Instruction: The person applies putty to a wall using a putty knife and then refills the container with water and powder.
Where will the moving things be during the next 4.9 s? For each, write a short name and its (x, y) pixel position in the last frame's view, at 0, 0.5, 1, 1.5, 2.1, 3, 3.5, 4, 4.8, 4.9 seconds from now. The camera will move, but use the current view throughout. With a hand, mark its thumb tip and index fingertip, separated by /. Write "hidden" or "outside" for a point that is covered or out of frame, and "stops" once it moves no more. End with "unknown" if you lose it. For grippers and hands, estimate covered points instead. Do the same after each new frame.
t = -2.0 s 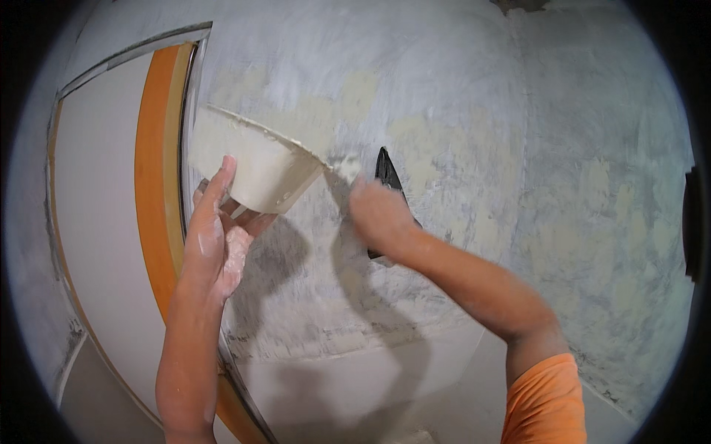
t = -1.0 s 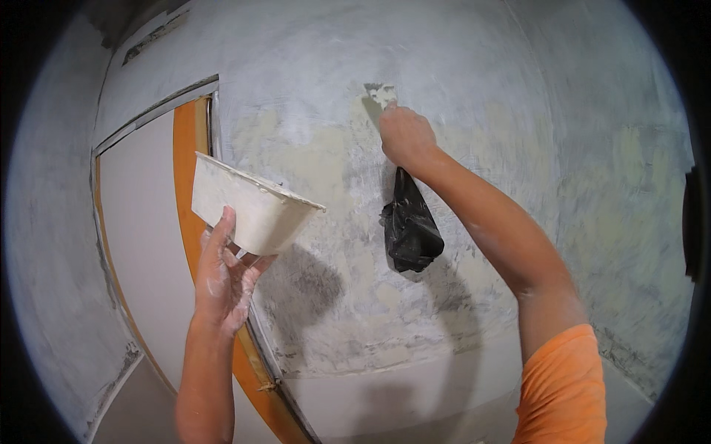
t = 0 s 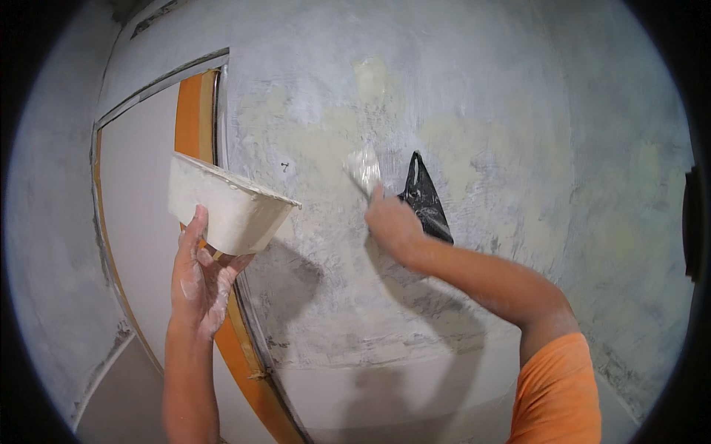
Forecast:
white plastic putty container: (230, 205) (247, 198) (230, 204) (235, 196) (233, 197) (244, 214) (236, 206) (254, 194) (303, 195) (331, 213)
putty knife with red and black handle: (369, 180) (402, 55) (352, 126) (372, 168) (400, 138) (374, 231) (438, 84) (399, 109) (502, 73) (506, 92)
left hand: (196, 210)/(214, 210) (221, 199)/(235, 202) (205, 206)/(220, 211) (203, 203)/(231, 203) (205, 202)/(224, 206) (209, 210)/(235, 216) (200, 207)/(229, 206) (210, 196)/(248, 190) (255, 205)/(285, 198) (280, 233)/(309, 218)
right hand: (376, 209)/(381, 193) (402, 76)/(403, 74) (370, 151)/(351, 139) (402, 202)/(398, 174) (404, 175)/(407, 162) (377, 272)/(382, 258) (455, 114)/(462, 102) (415, 137)/(422, 133) (516, 83)/(529, 104) (520, 108)/(537, 123)

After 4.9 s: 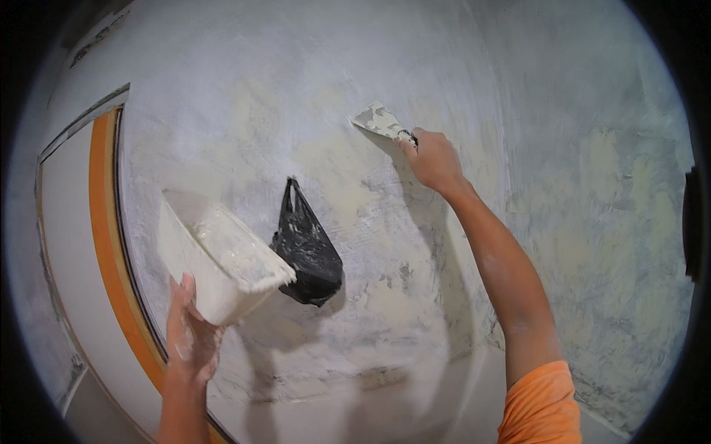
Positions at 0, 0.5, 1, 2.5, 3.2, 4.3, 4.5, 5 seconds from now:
white plastic putty container: (220, 255) (393, 358) (494, 372) outside hidden hidden hidden hidden
putty knife with red and black handle: (388, 127) (469, 354) (498, 413) hidden hidden hidden hidden hidden
left hand: (178, 275)/(204, 259) (358, 372)/(376, 354) (463, 375)/(485, 364) outside unknown
right hand: (400, 141)/(419, 152) (472, 374)/(469, 382) (490, 436)/(491, 441) unknown

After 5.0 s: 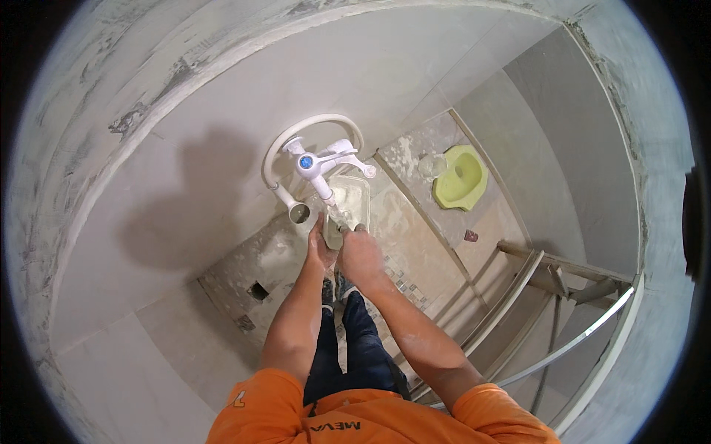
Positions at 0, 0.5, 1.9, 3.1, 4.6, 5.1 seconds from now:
white plastic putty container: (348, 209) (343, 212) (327, 213) (335, 225) (341, 201) (346, 201)
putty knife with red and black handle: (342, 224) (357, 255) (363, 238) (363, 226) (357, 237) (351, 232)
left hand: (318, 213)/(335, 215) (320, 221)/(334, 215) (307, 215)/(327, 211) (308, 224)/(322, 219) (309, 201)/(323, 192) (317, 210)/(332, 206)
right hand: (350, 248)/(345, 235) (366, 267)/(365, 253) (376, 263)/(381, 251) (370, 234)/(371, 233) (362, 255)/(366, 243) (356, 230)/(350, 238)

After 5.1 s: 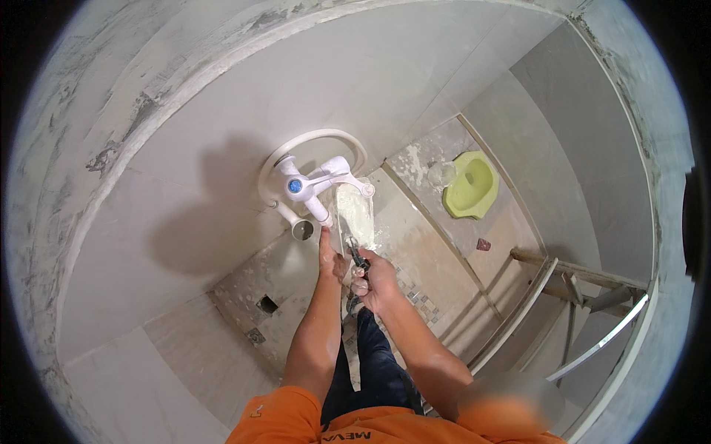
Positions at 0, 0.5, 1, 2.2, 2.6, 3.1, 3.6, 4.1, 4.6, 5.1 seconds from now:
white plastic putty container: (352, 216) (352, 218) (347, 241) (326, 240) (341, 250) (337, 226) (320, 246) (324, 246) (336, 249) (347, 248)
putty knife with red and black handle: (354, 251) (351, 253) (373, 246) (363, 236) (367, 254) (337, 249) (367, 243) (380, 268) (372, 260) (382, 237)
left hand: (322, 226)/(337, 221) (323, 227)/(332, 222) (317, 243)/(325, 233) (310, 251)/(327, 239) (312, 253)/(331, 246) (313, 234)/(333, 227) (306, 251)/(313, 244) (314, 249)/(307, 242) (317, 260)/(334, 247) (315, 253)/(333, 248)
right hand: (360, 248)/(353, 257) (357, 255)/(351, 262) (384, 254)/(375, 264) (372, 253)/(376, 250) (376, 255)/(379, 255) (351, 259)/(354, 250) (381, 259)/(386, 249) (392, 285)/(397, 278) (382, 266)/(384, 262) (365, 230)/(362, 219)

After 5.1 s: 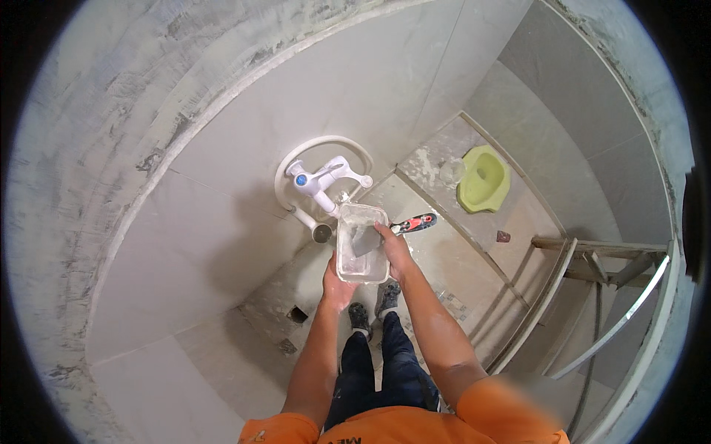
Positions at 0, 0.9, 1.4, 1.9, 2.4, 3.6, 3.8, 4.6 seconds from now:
white plastic putty container: (362, 244) (350, 239) (425, 240) (484, 229) (492, 223) (514, 219) (546, 227) (646, 336)
putty knife with red and black handle: (393, 230) (386, 228) (457, 240) (509, 241) (513, 239) (528, 242) (557, 254) (649, 363)
clear plastic bag of powder: (452, 171) (452, 171) (452, 171) (452, 171) (452, 171) (482, 180) (519, 187) (677, 269)
left hand: (333, 252)/(350, 246) (329, 213)/(322, 198) (397, 248)/(390, 245) (464, 232)/(464, 224) (480, 214)/(478, 212) (474, 176)/(475, 174) (510, 183)/(511, 181) (680, 247)/(681, 245)
right hand: (376, 225)/(374, 216) (374, 225)/(384, 225) (453, 225)/(458, 218) (515, 221)/(512, 218) (514, 220)/(514, 219) (531, 224)/(531, 225) (564, 235)/(562, 238) (657, 347)/(649, 347)

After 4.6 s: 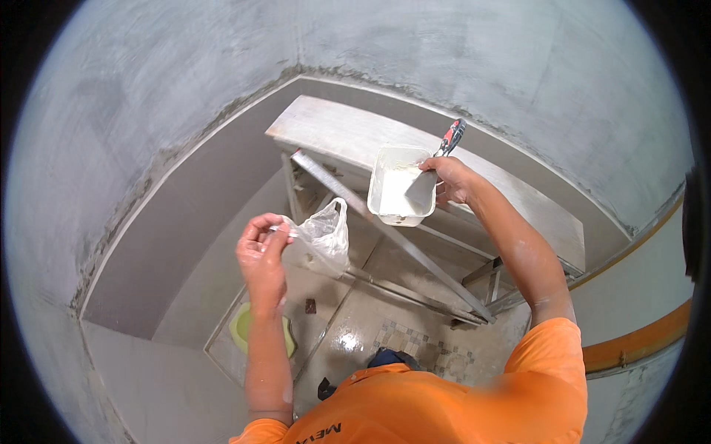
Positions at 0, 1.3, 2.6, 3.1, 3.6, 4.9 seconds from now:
white plastic putty container: (402, 185) (451, 180) (456, 173) stops
putty knife with red and black handle: (438, 157) (478, 172) (478, 175) (474, 179) (479, 171) (479, 171)
clear plastic bag of powder: (321, 238) (410, 115) (408, 133) (416, 114) (452, 87) (469, 125)
left hand: (285, 225)/(280, 219) (407, 58)/(404, 52) (401, 114)/(402, 111) (427, 79)/(435, 80) (465, 49)/(470, 51) (498, 83)/(497, 86)
right hand: (420, 166)/(417, 170) (481, 174)/(482, 179) (492, 164)/(493, 167) (500, 164)/(515, 165) (478, 122)/(478, 133) (465, 97)/(458, 98)

